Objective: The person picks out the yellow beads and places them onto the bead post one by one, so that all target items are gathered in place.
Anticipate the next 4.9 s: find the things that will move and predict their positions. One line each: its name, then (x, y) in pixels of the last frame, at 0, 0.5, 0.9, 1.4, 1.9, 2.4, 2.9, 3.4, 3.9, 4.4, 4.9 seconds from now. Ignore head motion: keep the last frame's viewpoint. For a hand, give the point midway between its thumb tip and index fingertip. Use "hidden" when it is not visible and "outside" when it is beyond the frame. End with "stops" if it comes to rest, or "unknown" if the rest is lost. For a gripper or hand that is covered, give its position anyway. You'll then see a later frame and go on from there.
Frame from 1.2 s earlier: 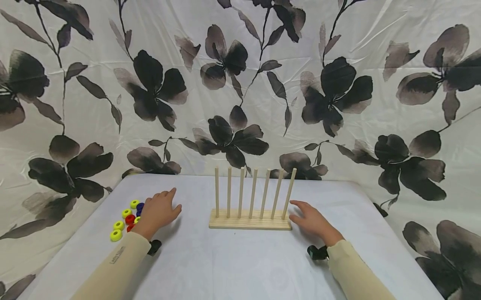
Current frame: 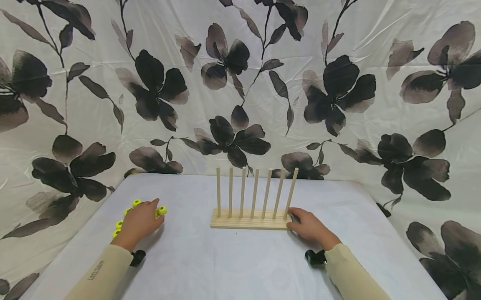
yellow bead: hidden hidden hidden (154, 217) (160, 214) (170, 209) (189, 197) (207, 191) (221, 191) (237, 188) (256, 180)
left hand: (153, 208) (150, 215) (149, 217) (148, 220) (158, 215) (170, 209) (188, 197) (205, 191) (219, 191) (235, 188) (252, 182)

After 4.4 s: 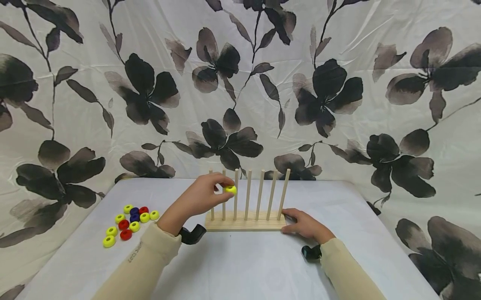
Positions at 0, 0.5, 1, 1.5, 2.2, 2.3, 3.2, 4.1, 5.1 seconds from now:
yellow bead: (230, 190) (249, 182) (260, 173) (272, 169) (283, 166) (284, 165) (289, 167) (279, 219) (279, 219)
left hand: (227, 191) (245, 184) (257, 175) (267, 171) (277, 166) (279, 165) (283, 167) (276, 168) (234, 159)

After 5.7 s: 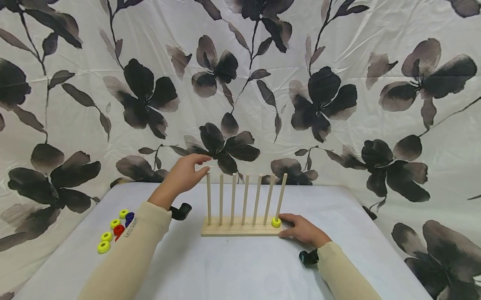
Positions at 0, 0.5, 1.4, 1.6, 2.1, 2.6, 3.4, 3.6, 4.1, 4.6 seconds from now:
left hand: (205, 163) (187, 172) (167, 193) (165, 197) (160, 202) (155, 209) (149, 217) stops

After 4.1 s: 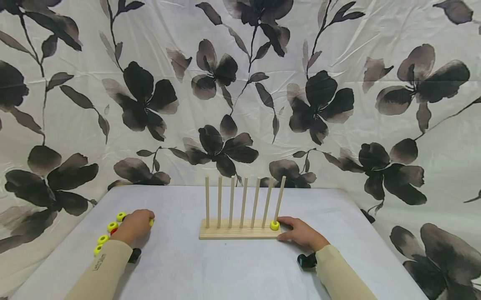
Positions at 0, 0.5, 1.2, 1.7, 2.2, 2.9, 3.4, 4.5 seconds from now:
yellow bead: (151, 222) (153, 221) (160, 213) (167, 209) (173, 199) (177, 181) (185, 169) (217, 160)
left hand: (146, 222) (150, 221) (157, 214) (165, 208) (169, 198) (173, 180) (181, 169) (211, 159)

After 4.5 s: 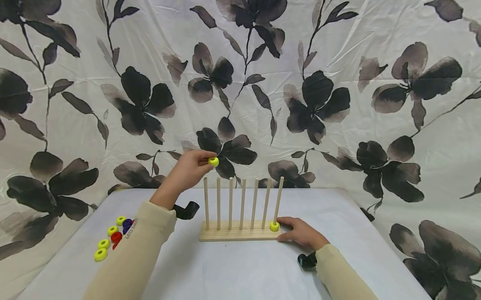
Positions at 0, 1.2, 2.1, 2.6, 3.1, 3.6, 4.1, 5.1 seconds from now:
yellow bead: (213, 162) (252, 166) (273, 172) (280, 174) (282, 174) (281, 185) (274, 222) (274, 222)
left hand: (209, 161) (246, 166) (267, 172) (273, 173) (277, 174) (277, 176) (273, 173) (246, 169)

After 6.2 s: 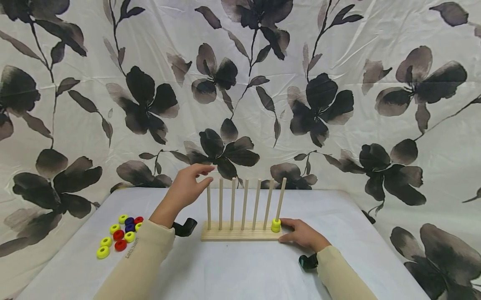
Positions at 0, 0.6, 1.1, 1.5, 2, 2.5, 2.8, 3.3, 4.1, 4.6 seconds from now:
left hand: (207, 174) (184, 183) (170, 195) (162, 204) (153, 213) (146, 220) (145, 223) (144, 225) (137, 227) (137, 227)

